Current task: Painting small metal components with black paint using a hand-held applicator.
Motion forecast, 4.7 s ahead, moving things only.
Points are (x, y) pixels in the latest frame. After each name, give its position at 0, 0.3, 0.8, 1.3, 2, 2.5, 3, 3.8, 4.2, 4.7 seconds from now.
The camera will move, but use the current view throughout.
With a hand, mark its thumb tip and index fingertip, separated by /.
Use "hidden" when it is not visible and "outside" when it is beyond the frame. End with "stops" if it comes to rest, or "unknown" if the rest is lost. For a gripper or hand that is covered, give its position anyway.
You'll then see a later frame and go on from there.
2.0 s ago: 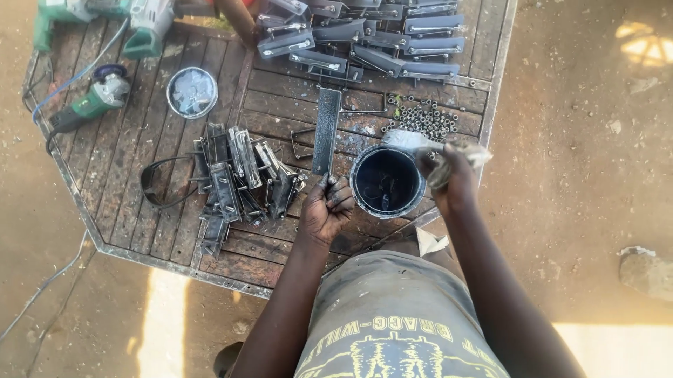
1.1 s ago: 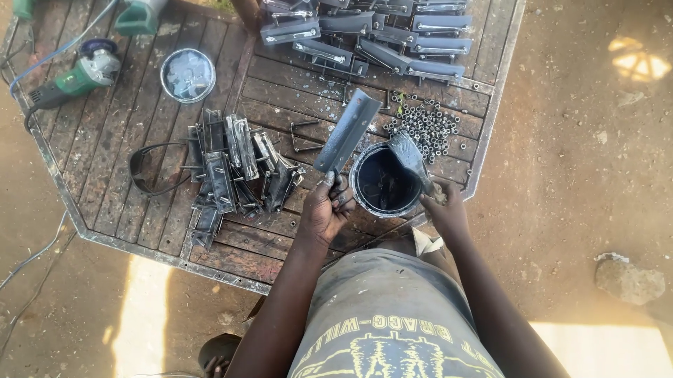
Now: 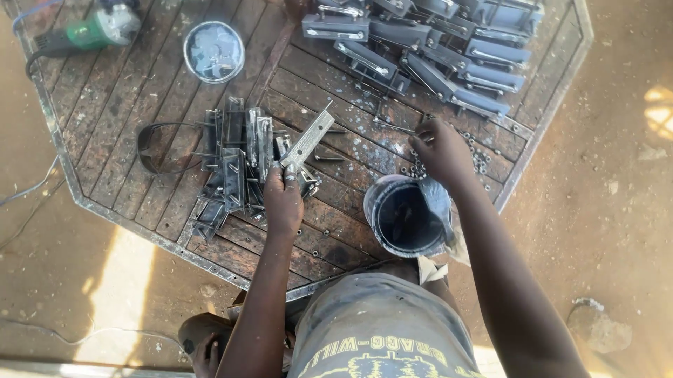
gray painted angle bracket: (307, 141) (294, 125) (304, 127) (294, 98) (328, 103) (339, 111) (363, 123) (367, 173) (348, 159) (348, 132)
square metal U-bolt: (322, 149) (322, 149) (341, 128) (362, 115) (375, 113) (392, 126) (391, 136) (358, 177) (351, 166) (358, 141)
left hand: (289, 171)/(294, 174) (281, 159)/(285, 161) (267, 157)/(268, 145) (301, 140)/(298, 146) (335, 161)/(329, 167) (345, 171)/(340, 174) (360, 169)/(357, 181) (353, 190)/(358, 203) (335, 166)/(337, 177) (346, 168)/(343, 172)
right hand: (409, 142)/(415, 134) (341, 150)/(345, 148) (324, 151)/(329, 148) (386, 111)/(373, 101) (398, 114)/(381, 98) (410, 124)/(392, 110) (410, 135)/(407, 118) (382, 162)/(370, 138) (368, 169)/(372, 164) (355, 145)/(347, 152)

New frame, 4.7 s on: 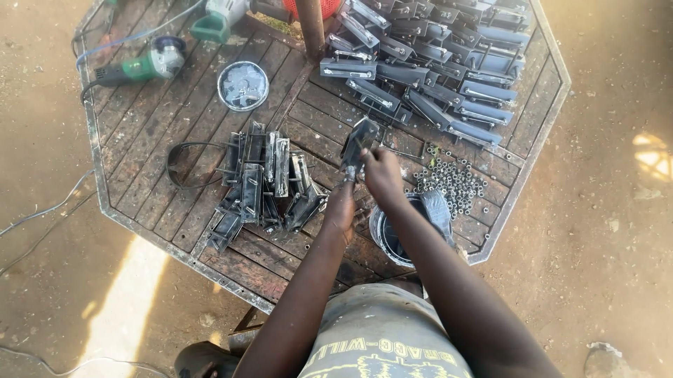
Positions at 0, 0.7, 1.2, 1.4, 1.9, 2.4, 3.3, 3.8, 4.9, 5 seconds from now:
paintbrush with rag-wrapped handle: (442, 220) (442, 220) (437, 219) (447, 216) (422, 215) (432, 214) (438, 239) (433, 234) (435, 250) (430, 251)
gray painted angle bracket: (359, 145) (353, 164) (359, 177) (357, 178) (347, 182) (364, 185) (392, 200) (393, 202) (394, 207) (394, 208)
square metal U-bolt: (367, 150) (350, 176) (349, 185) (345, 186) (335, 194) (351, 197) (376, 211) (377, 213) hidden hidden
left hand: (356, 173)/(353, 181) (365, 163)/(359, 178) (361, 194)/(325, 173) (362, 202)/(324, 174) (353, 214)/(325, 178) (367, 218)/(344, 183) (388, 228)/(368, 198) (395, 232)/(370, 201) (400, 221)/(371, 186) (402, 221)/(374, 186)
right hand: (364, 155)/(356, 163) (353, 187)/(349, 187) (439, 246)/(450, 234) (456, 240)/(463, 232) (423, 217)/(426, 212) (436, 209)/(438, 210) (473, 247)/(470, 254) (468, 242)/(465, 249) (443, 269)/(445, 255) (437, 268)/(438, 256)

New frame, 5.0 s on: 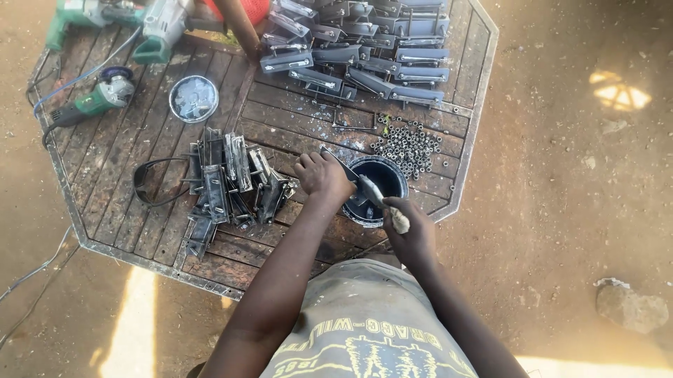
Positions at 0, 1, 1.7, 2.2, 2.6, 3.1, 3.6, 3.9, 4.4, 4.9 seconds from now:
paintbrush with rag-wrapped handle: (382, 202) (392, 201) (385, 196) (421, 173) (410, 188) (420, 177) (402, 180) stops
gray painted angle bracket: (345, 173) (352, 165) (355, 160) (348, 151) (343, 147) (333, 151) (309, 177) (306, 179) (304, 170) (310, 159)
square metal U-bolt: hidden hidden hidden (336, 163) (330, 162) (322, 163) (305, 184) hidden hidden hidden
left hand: (355, 184)/(323, 157) (356, 176)/(329, 150) (361, 174)/(332, 147) (359, 168)/(324, 145) (356, 173)/(315, 144) (345, 178)/(303, 149) (318, 190)/(283, 181) (314, 186)/(289, 190) (298, 176)/(294, 191) (298, 160)/(300, 182)
right hand: (386, 213)/(384, 201) (397, 207)/(395, 197) (388, 205)/(387, 194) (453, 176)/(451, 183) (443, 187)/(441, 193) (444, 189)/(438, 190) (418, 205)/(421, 202) (448, 184)/(445, 190) (359, 113)/(362, 110) (359, 119)/(355, 122)

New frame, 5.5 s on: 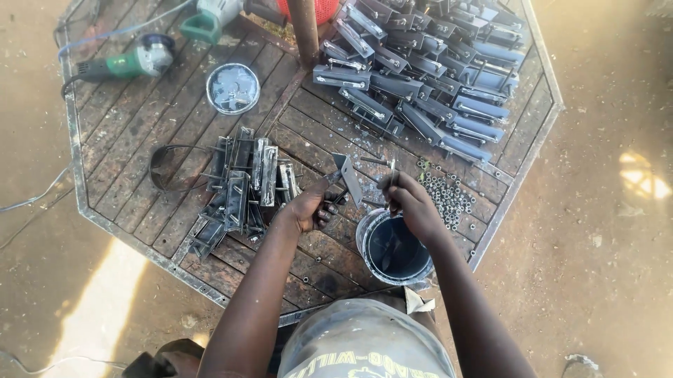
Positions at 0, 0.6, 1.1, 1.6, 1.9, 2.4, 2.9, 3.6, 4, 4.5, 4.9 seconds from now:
gray painted angle bracket: (348, 178) (356, 188) (360, 187) (363, 192) (362, 192) (364, 191) (368, 190) (377, 205) (377, 209) (377, 195) (371, 152)
square metal U-bolt: (335, 192) (343, 200) (345, 200) (349, 199) (347, 199) (349, 198) (352, 199) (361, 208) (361, 211) (365, 203) (366, 163)
square metal U-bolt: (381, 178) (385, 191) (377, 191) (372, 185) (370, 182) (370, 177) (374, 178) (381, 192) (382, 193) (384, 185) (383, 156)
left hand: (339, 176)/(344, 204) (341, 178)/(354, 209) (343, 176)/(355, 207) (342, 174)/(354, 202) (341, 173)/(354, 202) (345, 171)/(358, 200) (347, 171)/(362, 202) (363, 184)/(368, 209) (359, 187)/(364, 211) (344, 163)/(358, 190) (312, 193)/(319, 200)
right hand: (391, 189)/(382, 195) (400, 206)/(387, 204) (392, 206)/(383, 206) (388, 204)/(380, 202) (386, 206)/(378, 203) (386, 211)/(379, 207) (388, 205)/(383, 204) (379, 211)/(396, 175) (375, 225)/(387, 179) (382, 215)/(389, 177) (380, 178)/(389, 149)

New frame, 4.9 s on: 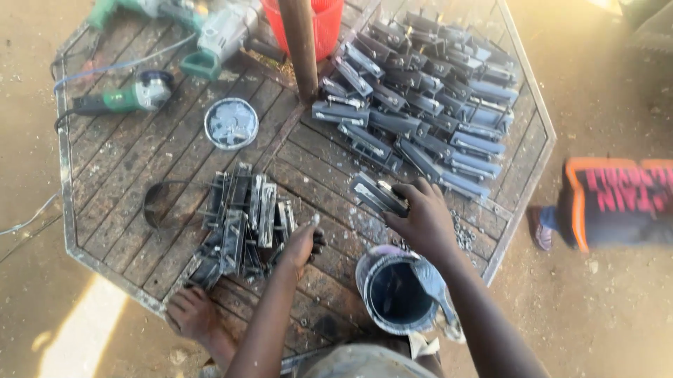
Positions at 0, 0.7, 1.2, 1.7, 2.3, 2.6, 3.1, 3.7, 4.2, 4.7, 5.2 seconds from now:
gray painted angle bracket: (379, 196) (427, 13) outside outside outside outside hidden hidden hidden hidden hidden
bare metal angle bracket: hidden hidden hidden (252, 221) (235, 298) (244, 304) (314, 260) (318, 240) (316, 257) (291, 245) (305, 249)
square metal U-bolt: hidden hidden hidden hidden hidden hidden hidden (332, 231) (326, 250) (310, 245) hidden
square metal U-bolt: hidden hidden hidden hidden hidden hidden hidden (309, 230) (305, 250) (277, 239) (295, 239)
left hand: (314, 225)/(321, 232) (279, 279)/(284, 285) (289, 224)/(291, 225) (272, 206)/(275, 203) (271, 274)/(256, 267) (186, 267)/(181, 269) (301, 242)/(308, 218) (309, 225)/(311, 220) (307, 231)/(312, 239) (270, 235)/(269, 232) (300, 241)/(302, 236)
right hand: (385, 217)/(394, 188) (428, 19)/(445, 32) (418, 49)/(435, 18) (283, 198)/(290, 187) (274, 268)/(275, 255) (298, 267)/(297, 263) (293, 267)/(311, 247) (328, 245)/(331, 234) (311, 257)/(319, 258) (307, 258)/(307, 251) (307, 262)/(318, 257)

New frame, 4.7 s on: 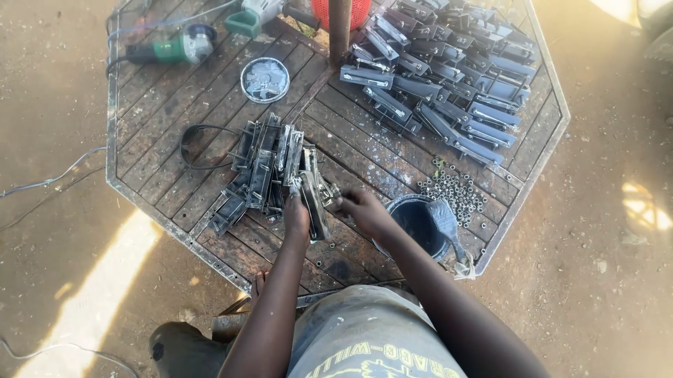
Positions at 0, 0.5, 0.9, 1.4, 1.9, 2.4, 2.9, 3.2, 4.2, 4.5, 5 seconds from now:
paintbrush with rag-wrapped handle: (450, 229) (450, 229) (450, 229) (450, 229) (450, 229) (450, 229) (450, 229) (450, 229) (450, 229) (447, 224) (469, 230)
bare metal angle bracket: (313, 206) (329, 204) (334, 197) (327, 204) (336, 213) (364, 185) (376, 184) (380, 175) (365, 175) (357, 179) (366, 178)
square metal U-bolt: (335, 197) hidden hidden hidden (360, 166) (360, 166) (360, 166) hidden hidden hidden hidden
square metal U-bolt: (301, 200) (320, 196) (324, 191) (308, 173) (333, 186) (360, 200) stops
left hand: (296, 192)/(293, 193) (324, 198)/(326, 195) (324, 189)/(326, 186) (311, 193)/(305, 189) (327, 199)/(332, 202) (334, 215)/(336, 186) (343, 201)/(342, 191) (336, 193)/(340, 195) (342, 186)/(344, 192) (337, 192)/(339, 195) (347, 189)/(351, 196)
right hand: (335, 202)/(334, 198) (332, 213)/(342, 210) (334, 203)/(331, 196) (335, 210)/(336, 204) (352, 181)/(352, 179) (394, 167)/(395, 170) (400, 174)/(406, 174) (409, 167)/(415, 170) (454, 200)/(459, 202) (435, 247)/(452, 239) (480, 233)/(482, 229)

